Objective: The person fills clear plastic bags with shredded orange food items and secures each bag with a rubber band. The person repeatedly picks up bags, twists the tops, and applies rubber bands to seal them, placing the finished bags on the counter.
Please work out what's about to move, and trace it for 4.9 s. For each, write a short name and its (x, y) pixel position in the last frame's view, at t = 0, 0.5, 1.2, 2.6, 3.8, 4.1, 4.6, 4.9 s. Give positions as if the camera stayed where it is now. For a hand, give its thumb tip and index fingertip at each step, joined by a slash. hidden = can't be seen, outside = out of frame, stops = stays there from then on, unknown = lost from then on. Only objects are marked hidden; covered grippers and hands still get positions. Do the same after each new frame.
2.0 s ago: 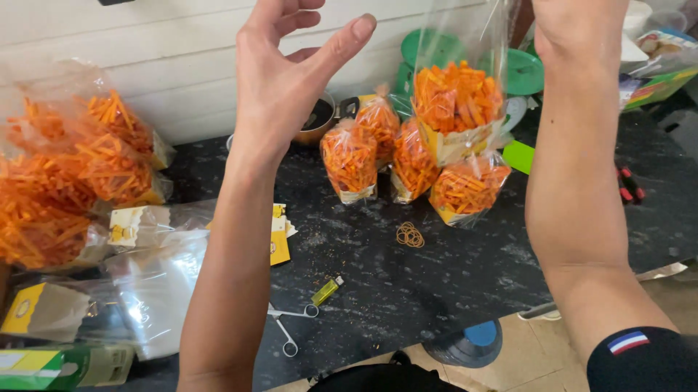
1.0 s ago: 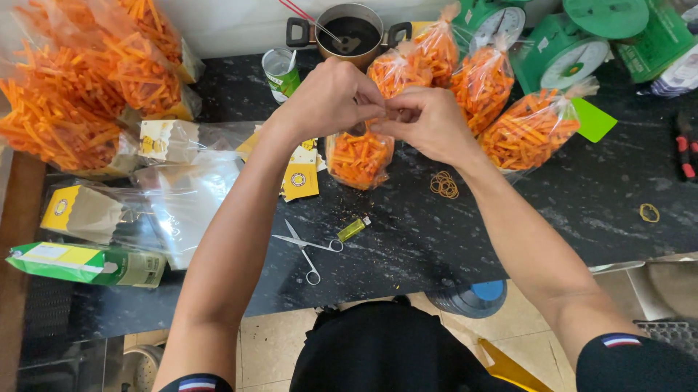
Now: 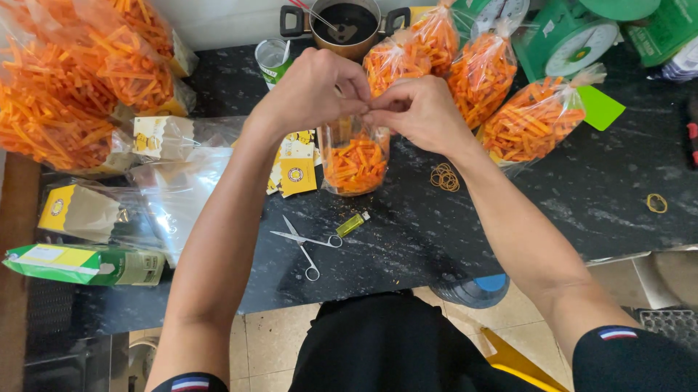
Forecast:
small clear bag of orange sticks: (356, 158) (357, 158) (362, 158) (374, 153) (387, 174) (389, 192) (364, 128) (434, 171)
tan rubber band: hidden hidden hidden (432, 173) (407, 127) (406, 126) (392, 103) (311, 171)
left hand: (359, 111)/(362, 94) (350, 113)/(353, 91) (359, 119)/(362, 103) (374, 110)/(374, 109) (389, 139)/(395, 129) (395, 155)/(399, 145) (370, 75)/(369, 70) (327, 137)/(334, 126)
right hand: (369, 121)/(375, 106) (364, 121)/(371, 111) (367, 118)/(374, 103) (437, 168)/(440, 165) (419, 132)/(424, 99) (415, 126)/(415, 110) (426, 121)/(420, 144) (291, 154)/(298, 187)

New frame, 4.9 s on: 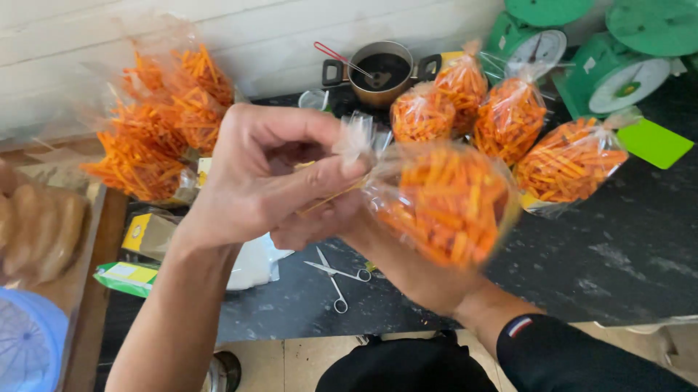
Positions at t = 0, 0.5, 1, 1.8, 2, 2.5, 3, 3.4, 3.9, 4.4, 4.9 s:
small clear bag of orange sticks: (442, 201) (333, 223) (360, 186) (382, 184) (389, 174) (387, 181) (384, 182) (450, 195) (675, 179) (663, 164) (663, 164)
tan rubber band: (333, 196) (322, 145) hidden hidden hidden hidden hidden hidden hidden hidden hidden
left hand: (345, 169)/(352, 158) (299, 141)/(302, 141) (346, 124)/(347, 129) (360, 124)/(359, 127) (371, 133)/(369, 126) (389, 142)/(383, 131) (387, 146)/(390, 148) (451, 144)/(461, 155) (610, 177)/(621, 160) (582, 163)/(571, 173) (349, 146)/(351, 136)
right hand: (318, 180)/(323, 208) (348, 130)/(341, 155) (344, 153)/(342, 143) (401, 150)/(396, 152) (400, 140)/(391, 114) (387, 149)/(386, 122) (391, 152)/(390, 130) (504, 145)/(503, 131) outside outside (360, 135)/(380, 149)

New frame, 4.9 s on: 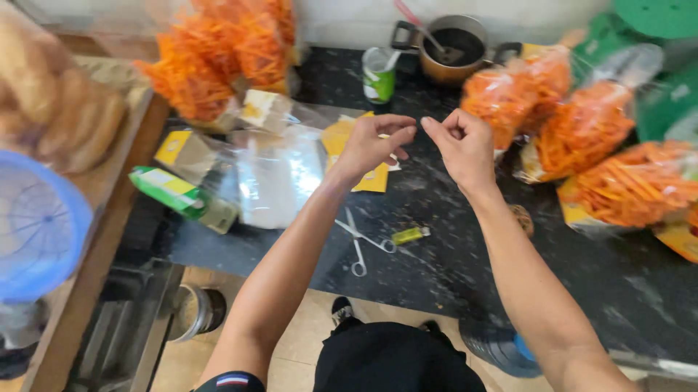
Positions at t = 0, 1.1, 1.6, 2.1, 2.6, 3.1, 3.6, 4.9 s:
tall clear bag of orange sticks: (194, 87) (231, 53) (454, 177) (480, 171) (478, 177) (473, 177) (475, 180) (475, 191)
left hand: (410, 129)/(413, 120) outside (494, 126)/(485, 121) (456, 153)/(464, 129) (470, 161)/(473, 134) (497, 144)/(506, 134) (520, 145)/(538, 132) (480, 153)/(495, 143)
right hand: (425, 119)/(442, 139) (342, 129)/(336, 123) (500, 151)/(492, 135) (541, 141)/(542, 124) (546, 141)/(555, 133) (515, 168)/(536, 136) (499, 161)/(513, 152) (492, 157)/(500, 146)

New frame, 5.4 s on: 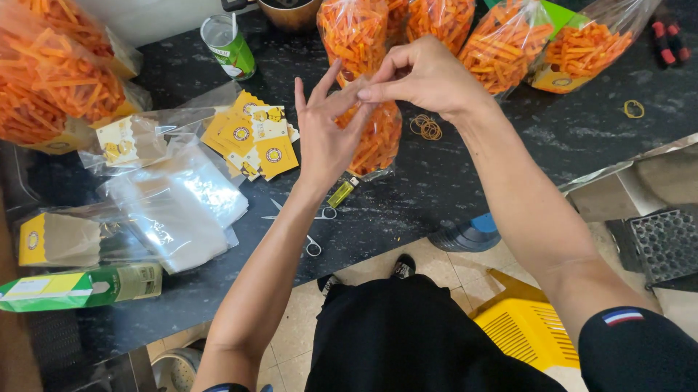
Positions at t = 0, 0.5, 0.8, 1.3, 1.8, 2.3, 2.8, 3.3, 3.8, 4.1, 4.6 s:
tall clear bag of orange sticks: (374, 136) (361, 132) (363, 140) (378, 166) (349, 84) (411, 171) (336, 43) (280, 209) (305, 141) (310, 112) (318, 138)
tan rubber band: hidden (420, 126) (422, 116) (381, 95) (396, 76) (359, 99) (307, 131) hidden hidden hidden hidden
left hand: (372, 105)/(372, 85) (359, 100)/(364, 91) (360, 106)/(364, 93) (380, 133)/(385, 115) (346, 32)/(344, 24) (314, 75)/(321, 70) (281, 25)/(287, 26) (295, 148)/(297, 129) (273, 78)/(279, 91) (304, 65)/(306, 79) (310, 58)/(306, 70)
right hand: (366, 95)/(375, 89) (423, 119)/(426, 113) (421, 111)/(426, 106) (396, 87)/(388, 69) (441, 100)/(445, 131) (338, 33)/(349, 61) (331, 167)/(330, 200) (295, 87)/(294, 116) (308, 120)/(280, 109) (308, 106)/(309, 109) (322, 138)/(349, 135)

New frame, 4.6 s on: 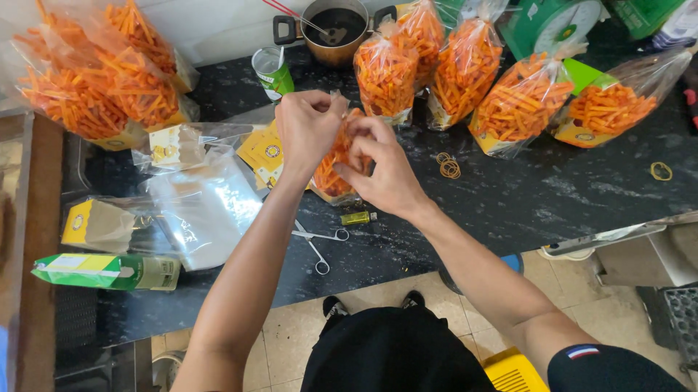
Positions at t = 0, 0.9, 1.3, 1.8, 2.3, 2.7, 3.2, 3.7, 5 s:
tall clear bag of orange sticks: (337, 166) (356, 167) (349, 166) (349, 166) (350, 167) (361, 172) (366, 168) (485, 170) (586, 141)
clear bag of orange sticks with skewer: (147, 94) (147, 94) (147, 94) (147, 94) (147, 94) (147, 94) (147, 94) (147, 94) (105, 79)
left hand: (340, 96)/(335, 106) (354, 115)/(349, 109) (346, 122)/(350, 126) (353, 126)/(351, 127) (353, 115)/(353, 120) (356, 133)/(361, 125) (350, 120)/(350, 136) (454, 108)/(458, 134) (155, 73)/(126, 55)
right hand: (341, 166)/(365, 166) (352, 132)/(349, 95) (350, 131)/(353, 120) (354, 148)/(365, 81) (357, 145)/(370, 155) (373, 136)/(362, 109) (371, 127)/(369, 118) (542, 115)/(543, 106) (267, 147)/(263, 131)

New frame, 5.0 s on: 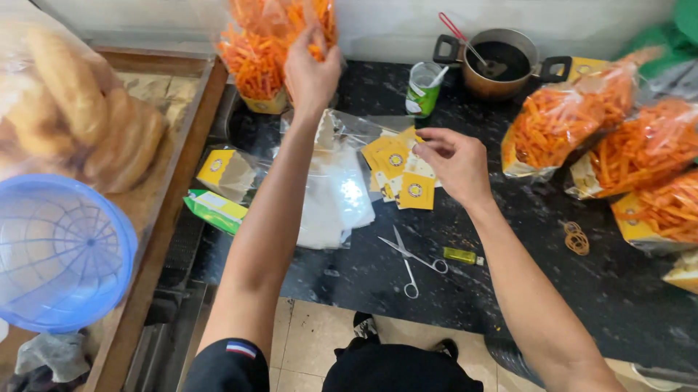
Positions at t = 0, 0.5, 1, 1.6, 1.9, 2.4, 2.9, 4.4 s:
clear bag of orange sticks with skewer: (305, 44) (368, 62) (487, 97) (582, 212) (584, 220) (580, 222) (570, 225) (566, 236)
right hand: (420, 148)/(420, 131) (425, 156)/(420, 149) (531, 127)/(546, 94) (612, 187)/(613, 182) (632, 199)/(636, 191) (590, 201)/(607, 183) (577, 193)/(589, 187) (579, 194)/(595, 188)

